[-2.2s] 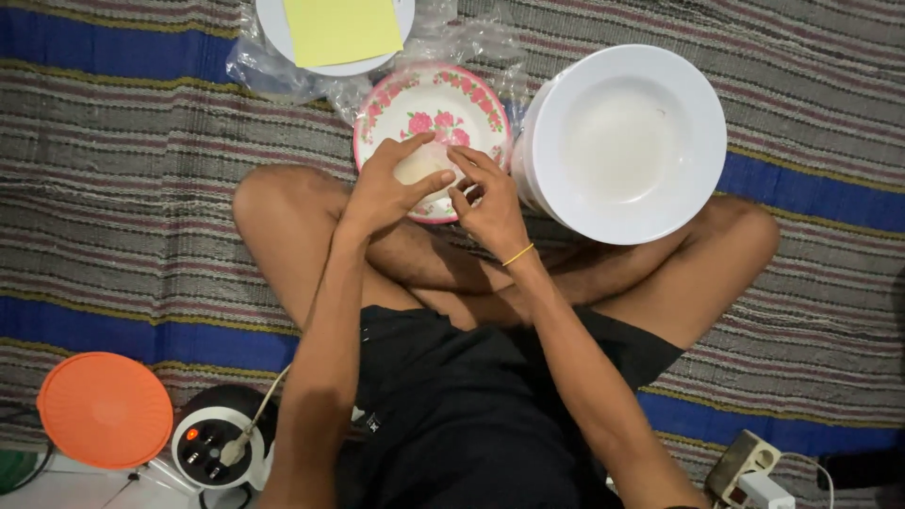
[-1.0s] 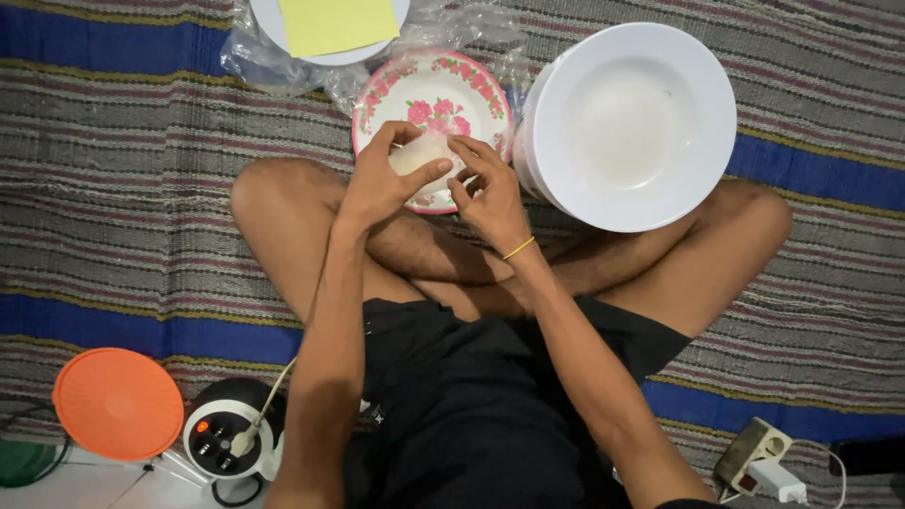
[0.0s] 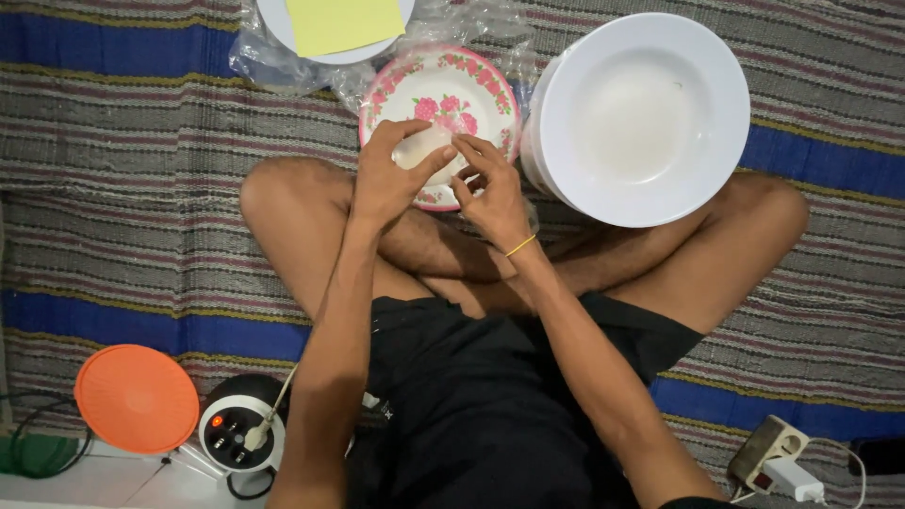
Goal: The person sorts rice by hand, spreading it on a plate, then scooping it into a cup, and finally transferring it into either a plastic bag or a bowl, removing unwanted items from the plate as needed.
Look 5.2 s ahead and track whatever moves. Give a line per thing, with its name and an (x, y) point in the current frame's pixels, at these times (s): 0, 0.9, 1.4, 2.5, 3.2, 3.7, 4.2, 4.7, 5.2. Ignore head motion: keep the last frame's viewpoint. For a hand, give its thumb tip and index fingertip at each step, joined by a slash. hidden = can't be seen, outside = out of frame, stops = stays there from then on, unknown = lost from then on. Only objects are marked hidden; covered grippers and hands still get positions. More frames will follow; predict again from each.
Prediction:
clear plastic cup: (419, 150) (420, 150) (420, 150) (420, 153) (416, 150) (374, 158) (387, 165) (397, 153) (384, 173)
small clear plastic bag of rice: (447, 153) (447, 152) (449, 151) (448, 132) (442, 139) stops
left hand: (455, 153)/(429, 127) (455, 148)/(429, 133) (456, 152)/(429, 136) (410, 104)/(423, 109) (402, 113)/(412, 117) (323, 141)/(372, 128) (336, 171)/(368, 144) (381, 166)/(380, 120) (344, 160)/(387, 130)
right hand: (456, 183)/(452, 139) (454, 186)/(448, 144) (454, 190)/(447, 146) (471, 154)/(466, 104) (470, 160)/(459, 121) (476, 162)/(471, 127) (509, 276)/(504, 258) (613, 256)/(610, 239) (699, 221)/(714, 197)

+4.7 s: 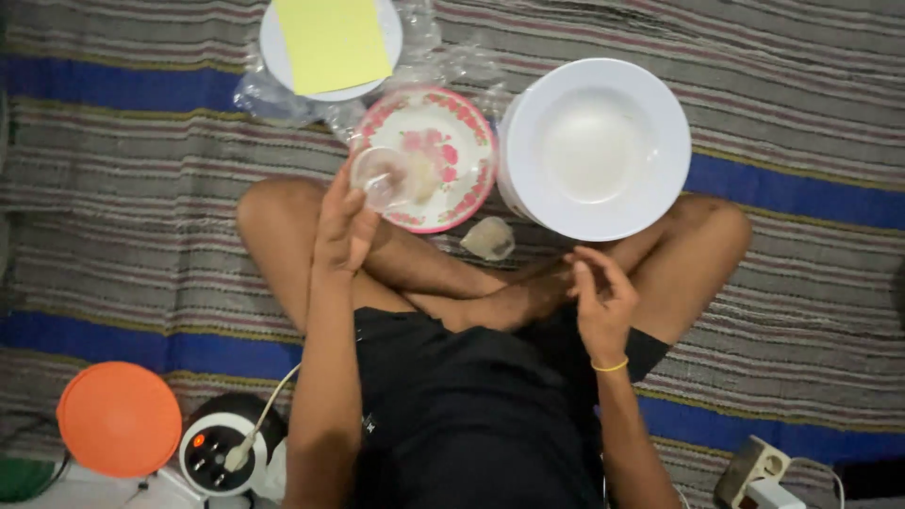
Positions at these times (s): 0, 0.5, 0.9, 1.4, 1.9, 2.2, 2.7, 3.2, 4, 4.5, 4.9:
clear plastic cup: (379, 178) (368, 195) (365, 206) (369, 213) (569, 130) (561, 140) (565, 130) (544, 155) (560, 139) (562, 140) (558, 132)
large white deep plate: (598, 148) (598, 148) (591, 152) (689, 131) (732, 133) (733, 134) (711, 145) (723, 140) (720, 137) (717, 135) (700, 136)
left hand: (365, 190)/(364, 151) (331, 183)/(370, 158) (322, 189)/(364, 161) (315, 210)/(368, 164) (585, 155)/(570, 97) (564, 167)/(556, 111) (572, 147)/(561, 96) (565, 172)/(543, 145) (576, 135)/(557, 108) (565, 123)/(557, 118) (552, 110)/(552, 111)
right hand: (579, 265)/(575, 249) (650, 228)/(663, 207) (631, 212)/(673, 196) (714, 224)/(738, 193) (701, 236)/(727, 187) (714, 240)/(739, 178) (705, 241)/(724, 188) (706, 231)/(727, 181) (705, 228)/(726, 176) (705, 221)/(723, 175) (694, 224)/(717, 170)

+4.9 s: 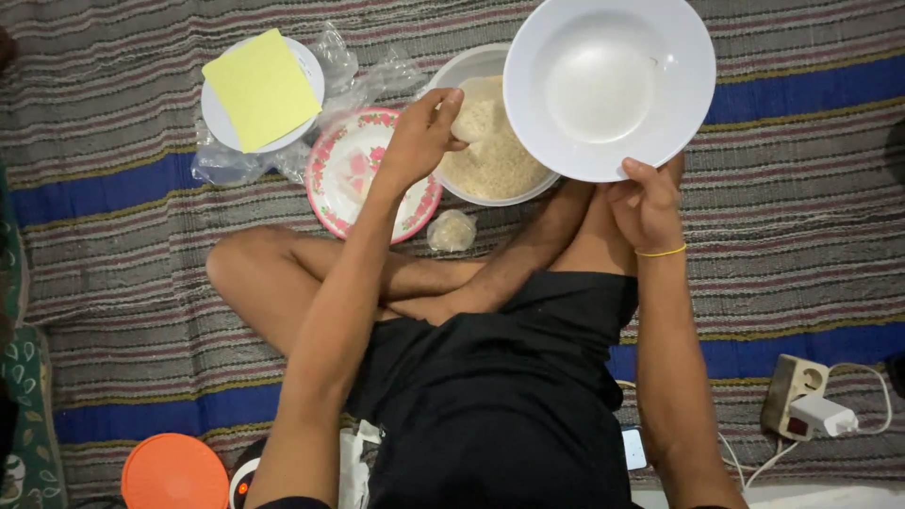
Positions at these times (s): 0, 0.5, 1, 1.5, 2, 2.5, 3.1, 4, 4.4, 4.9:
clear plastic cup: (474, 116) (473, 111) (476, 100) (470, 138) (473, 152) (498, 163) (475, 123) (470, 141) (470, 141) hidden
large white deep plate: (608, 85) (615, 80) (629, 81) (548, 165) (522, 193) (515, 197) (663, 139) (618, 153) (623, 149) (573, 150)
translucent round rice container: (495, 124) (495, 124) (495, 124) (495, 124) (495, 124) (495, 124) (495, 124) (498, 124) (495, 133) (494, 104)
left hand: (458, 97)/(466, 99) (457, 94)/(460, 89) (445, 94)/(461, 100) (452, 128)/(445, 112) (484, 170)/(459, 128) (516, 200)/(514, 166) (466, 117)/(448, 101) (476, 185)/(461, 163) (474, 195)/(457, 168) (442, 220)/(429, 196)
right hand: (627, 170)/(639, 114) (635, 169)/(639, 115) (642, 176)/(655, 118) (594, 240)/(600, 182) (573, 264)/(569, 217) (571, 265)/(566, 212) (673, 234)/(704, 167) (640, 237)/(655, 173) (641, 237)/(662, 167) (607, 247)/(618, 168)

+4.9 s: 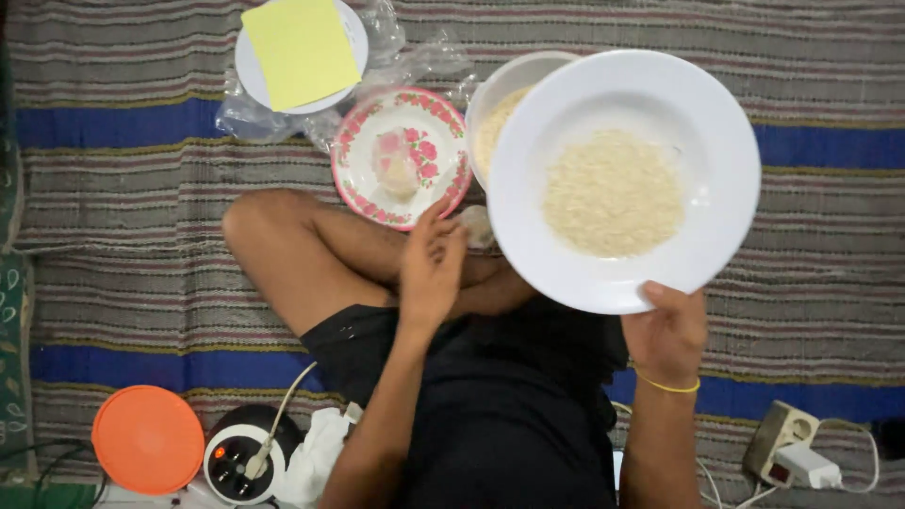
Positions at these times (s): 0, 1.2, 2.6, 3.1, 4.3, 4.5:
large white deep plate: (624, 181) (531, 233) (519, 241) (514, 236) (538, 226) (537, 227)
left hand: (461, 232)/(450, 201) (426, 255)/(457, 235) (501, 326)/(485, 280) (519, 335)/(513, 289) (476, 291)/(483, 269) (484, 303)/(493, 284)
right hand: (644, 299)/(671, 209) (612, 312)/(606, 256) (586, 299)/(578, 243) (581, 304)/(563, 261) (594, 323)/(589, 257) (592, 324)/(588, 257)

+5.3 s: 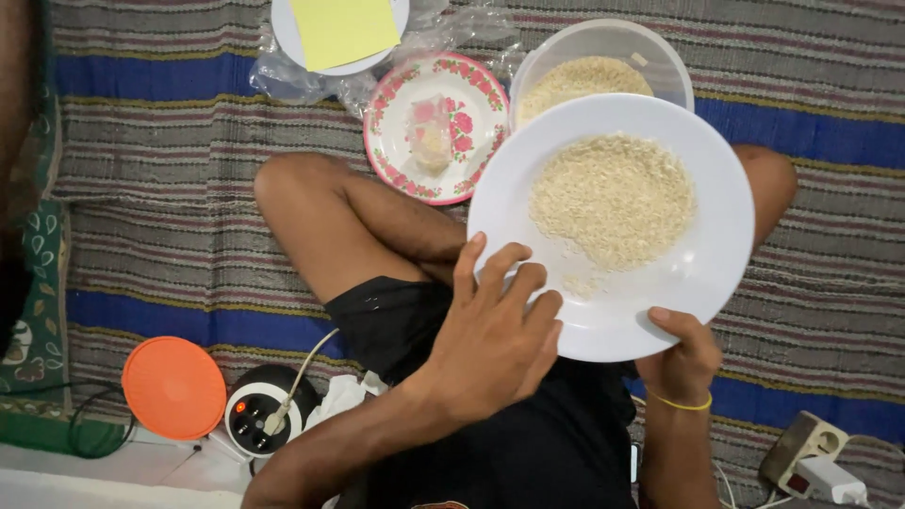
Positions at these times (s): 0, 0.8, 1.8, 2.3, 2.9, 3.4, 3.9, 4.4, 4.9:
large white deep plate: (611, 226) (654, 215) (724, 206) (709, 210) (696, 213) (687, 210) (685, 210) (648, 212) (629, 194)
left hand: (555, 325)/(548, 303) (565, 339)/(563, 327) (510, 214)/(508, 208) (497, 215)/(476, 207) (491, 213)/(476, 210) (494, 216)/(482, 225) (510, 229)/(514, 222) (515, 237)/(511, 217) (501, 244)/(515, 233)
right hand: (663, 321)/(663, 251) (701, 308)/(708, 232) (749, 314)/(780, 229) (734, 314)/(761, 224) (727, 313)/(747, 226) (718, 309)/(738, 225) (715, 310)/(733, 225) (681, 311)/(695, 242) (636, 316)/(666, 225)

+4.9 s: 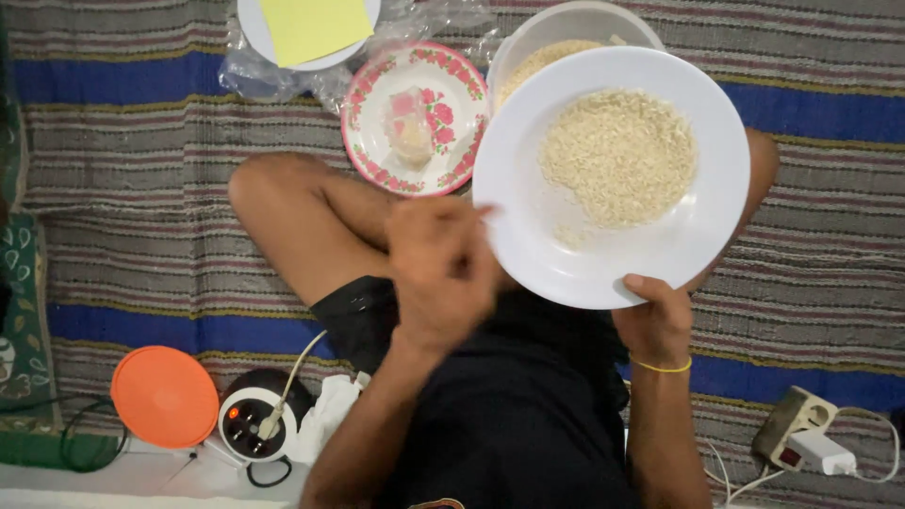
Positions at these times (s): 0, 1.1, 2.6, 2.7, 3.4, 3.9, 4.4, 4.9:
large white deep plate: (611, 177) (584, 187) (659, 187) (649, 189) (574, 215) (574, 207) (568, 202) (564, 202)
left hand: (483, 231)/(497, 220) (584, 291)/(581, 276) (490, 208)/(490, 207) (494, 207)/(488, 204) (506, 236)/(534, 218) (528, 250)/(549, 215) (537, 266)/(562, 237) (560, 260)/(579, 244)
right hand: (623, 297)/(649, 206) (613, 305)/(620, 224) (675, 295)/(700, 215) (673, 293)/(689, 219) (628, 304)/(631, 226) (624, 301)/(630, 215) (620, 301)/(621, 234) (616, 303)/(621, 229)

